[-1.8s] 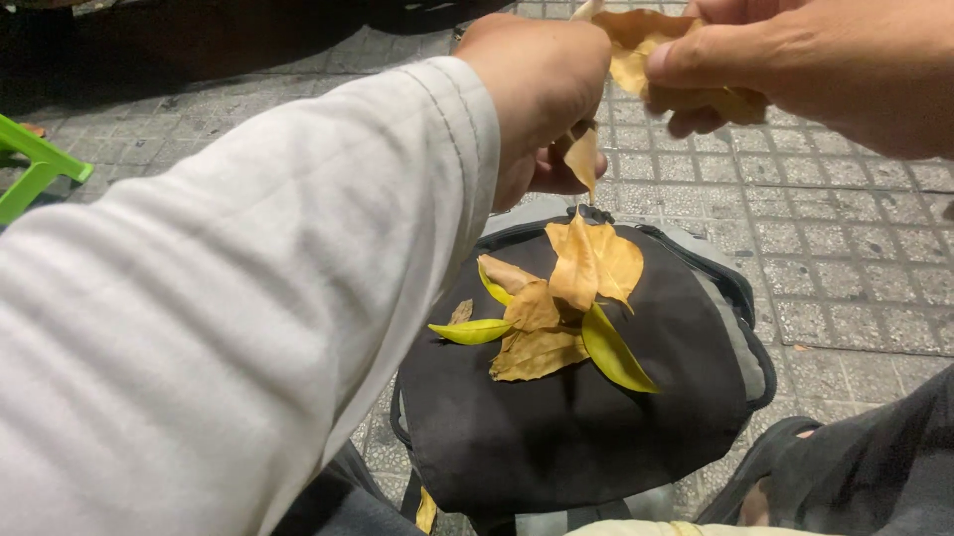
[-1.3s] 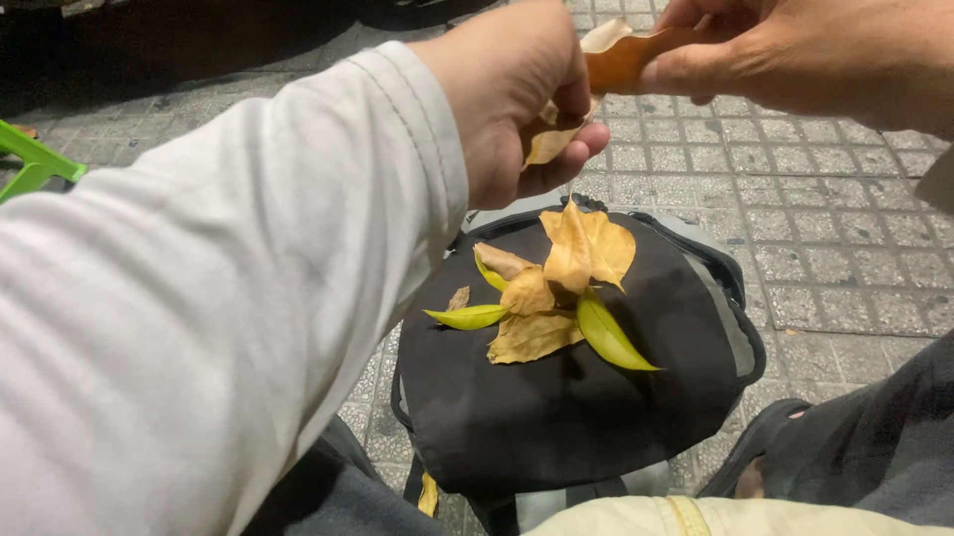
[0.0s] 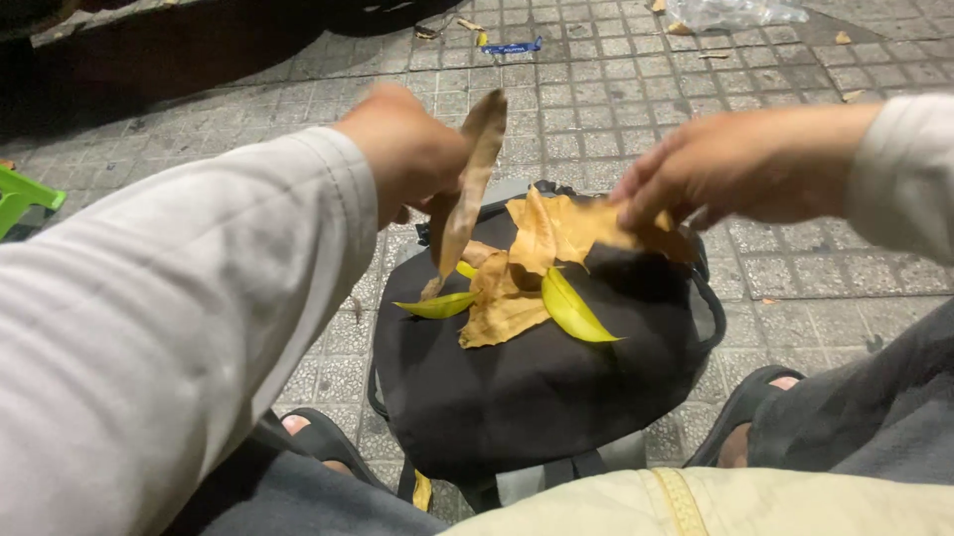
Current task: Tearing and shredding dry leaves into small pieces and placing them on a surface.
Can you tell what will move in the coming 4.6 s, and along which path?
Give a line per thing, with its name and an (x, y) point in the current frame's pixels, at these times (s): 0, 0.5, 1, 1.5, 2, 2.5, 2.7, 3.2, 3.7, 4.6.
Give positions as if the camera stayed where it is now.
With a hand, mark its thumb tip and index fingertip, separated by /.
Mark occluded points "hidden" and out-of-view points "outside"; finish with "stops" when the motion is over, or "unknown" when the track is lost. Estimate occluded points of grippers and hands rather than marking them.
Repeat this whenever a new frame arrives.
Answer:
long pale tan dry leaf: (468, 186) (459, 203) (474, 180) (465, 154) (528, 146) (533, 171) (535, 172) (538, 175) (546, 186) (537, 196)
long wavy brown dry leaf: (634, 231) (623, 280) stops
curled golden yellow dry leaf: (532, 234) (532, 234) (514, 234) (554, 153) (623, 164) (626, 171) (628, 176) (618, 177) (620, 161) (609, 190)
left hand: (516, 104)/(439, 157) (428, 201)/(433, 201) (441, 201)/(445, 197) (429, 154)/(442, 158) (483, 161)/(492, 133) (507, 172)/(524, 165) (506, 176)/(501, 133) (510, 197)/(540, 158) (517, 200)/(555, 161) (510, 193)/(544, 137)
right hand: (623, 216)/(617, 229) (597, 261)/(600, 257) (519, 277)/(533, 270) (569, 144)/(565, 156) (594, 119)/(573, 118) (579, 145)/(578, 115) (582, 156)/(585, 122) (565, 161)/(577, 151) (573, 135)/(593, 124) (541, 156)/(562, 143)

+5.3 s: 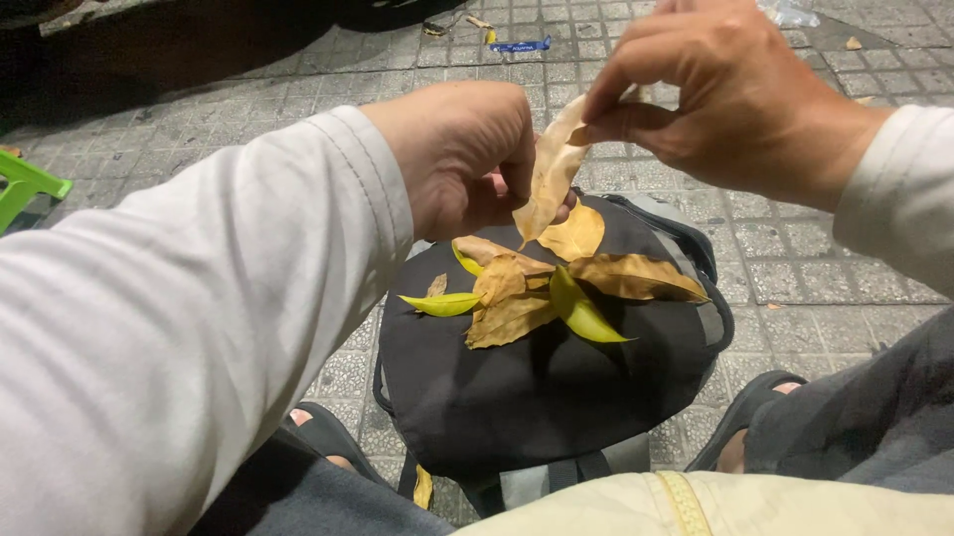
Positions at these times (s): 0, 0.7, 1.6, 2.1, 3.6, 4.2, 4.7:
curled golden yellow dry leaf: (632, 95) (615, 62) (626, 45) (588, 85) (604, 95) (602, 100) hidden
right hand: (581, 137)/(593, 125) (591, 143)/(594, 132) (586, 121)/(600, 119) (555, 169)/(568, 168) (567, 179)/(570, 180) (547, 180)/(559, 180) (604, 132)/(611, 130)

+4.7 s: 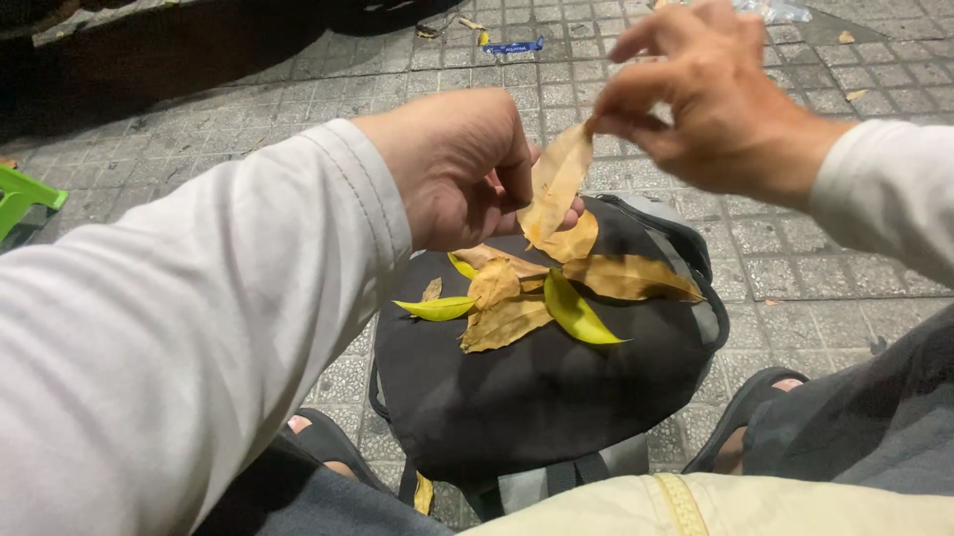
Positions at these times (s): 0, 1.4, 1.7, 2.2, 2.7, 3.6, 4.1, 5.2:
long pale tan dry leaf: (558, 179) (537, 153) (532, 155) (532, 153) (528, 138) (558, 122) (542, 144) (538, 109)
curled golden yellow dry leaf: hidden hidden hidden hidden hidden (620, 174) (609, 163) (662, 131)
left hand: (518, 202)/(542, 164) (537, 140)/(575, 154) (540, 143)/(573, 151) (526, 142)/(565, 168) (527, 140)/(541, 149) (553, 127)/(549, 145) (541, 126)/(552, 146) (526, 143)/(532, 140)
right hand: (600, 132)/(606, 130) (561, 118)/(565, 131) (554, 117)/(560, 133) (570, 148)/(580, 146) (584, 134)/(589, 140) (585, 120)/(553, 141) (552, 116)/(570, 153) (640, 108)/(647, 85)

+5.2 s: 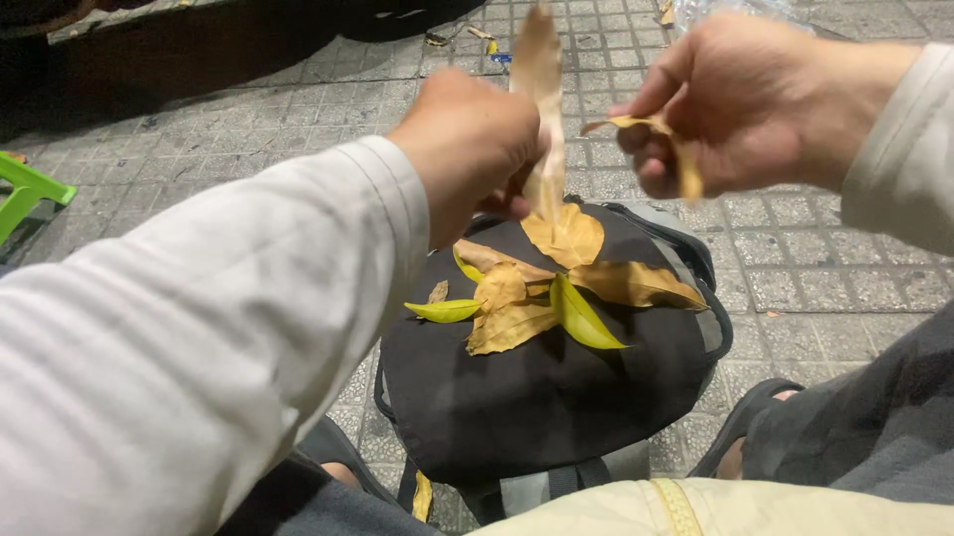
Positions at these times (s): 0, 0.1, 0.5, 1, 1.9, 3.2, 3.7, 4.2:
long pale tan dry leaf: (543, 116) (558, 97) (542, 109) (538, 149) (527, 159) (536, 167) (556, 166) (550, 161)
curled golden yellow dry leaf: (663, 141) (639, 153) (600, 147) (587, 141) (588, 154) (579, 164) (583, 176) (582, 167)
left hand: (530, 149)/(536, 147) (565, 98)/(555, 104) (511, 117)/(533, 130) (537, 114)/(522, 143) (534, 64)/(494, 129) (532, 133)/(508, 147) (537, 150)/(540, 155) (544, 126)/(530, 148)
right hand: (642, 118)/(649, 96) (608, 133)/(601, 135) (602, 143)/(569, 126) (590, 131)/(590, 125) (588, 157)/(587, 159) (572, 157)/(553, 163) (569, 171)/(553, 179) (576, 160)/(555, 171)

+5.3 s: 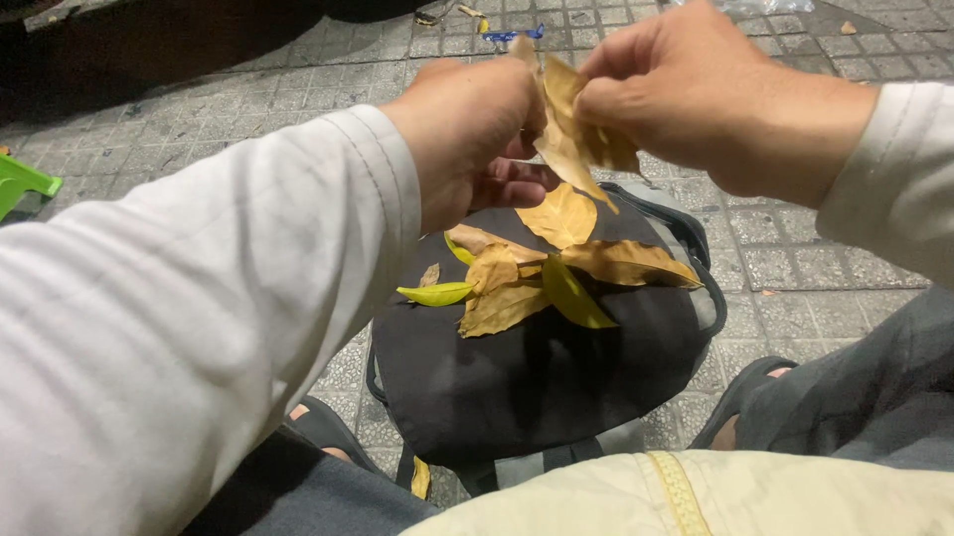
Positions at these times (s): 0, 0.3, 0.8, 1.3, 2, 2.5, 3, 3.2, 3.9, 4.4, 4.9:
curled golden yellow dry leaf: (584, 119) (574, 99) (602, 77) (607, 55) (631, 75) (632, 95) (627, 87) (623, 109) (564, 72) (581, 78) (574, 74)
left hand: (530, 132)/(550, 118) (517, 128)/(529, 115) (513, 125)/(525, 110) (507, 127)/(520, 110) (549, 146)/(548, 106) (549, 148)/(550, 117) (546, 160)/(552, 119) (550, 158)/(551, 121) (550, 142)/(557, 110) (543, 145)/(555, 117) (543, 144)/(558, 115)
right hand: (587, 107)/(569, 119) (578, 92)/(575, 101) (619, 76)/(629, 71) (643, 58)/(691, 51) (586, 64)/(620, 60) (583, 87)/(590, 92) (591, 76)/(603, 88) (581, 82)/(597, 96) (576, 86)/(576, 80) (598, 72)/(590, 71) (583, 69)/(580, 64)

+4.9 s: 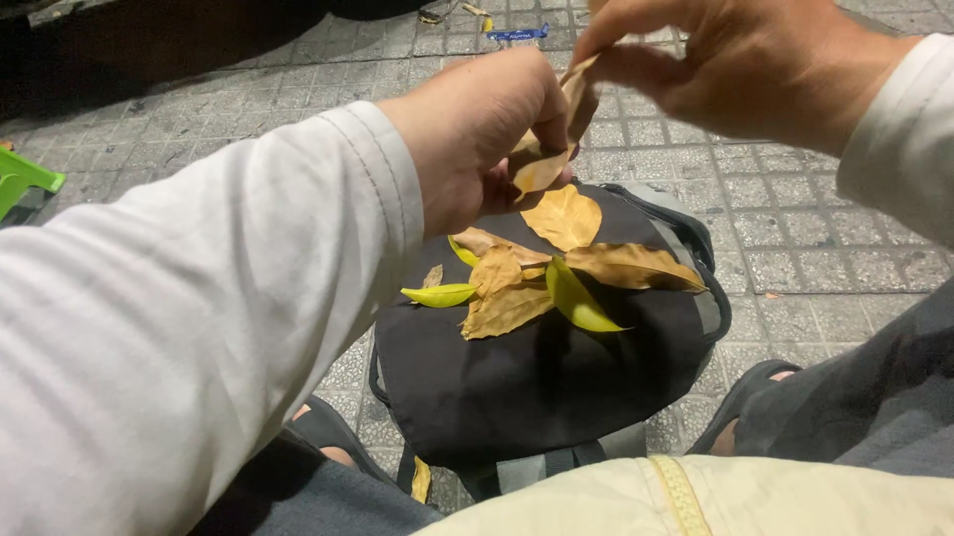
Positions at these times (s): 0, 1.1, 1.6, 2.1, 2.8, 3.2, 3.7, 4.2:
long pale tan dry leaf: (552, 137) (544, 116) (520, 94) (527, 101) (538, 137) (538, 129) stops
curled golden yellow dry leaf: (581, 71) (564, 87) (564, 72) (564, 55) (578, 55) (575, 67) (590, 58) (577, 68)
left hand: (550, 142)/(566, 113) (522, 133)/(532, 99) (505, 114)/(537, 102) (558, 99)/(574, 105) (555, 121)/(573, 113) (538, 122)/(574, 109) (540, 121)/(564, 110) (553, 128)/(572, 105)
right hand: (591, 66)/(587, 61) (568, 90)/(573, 88) unknown

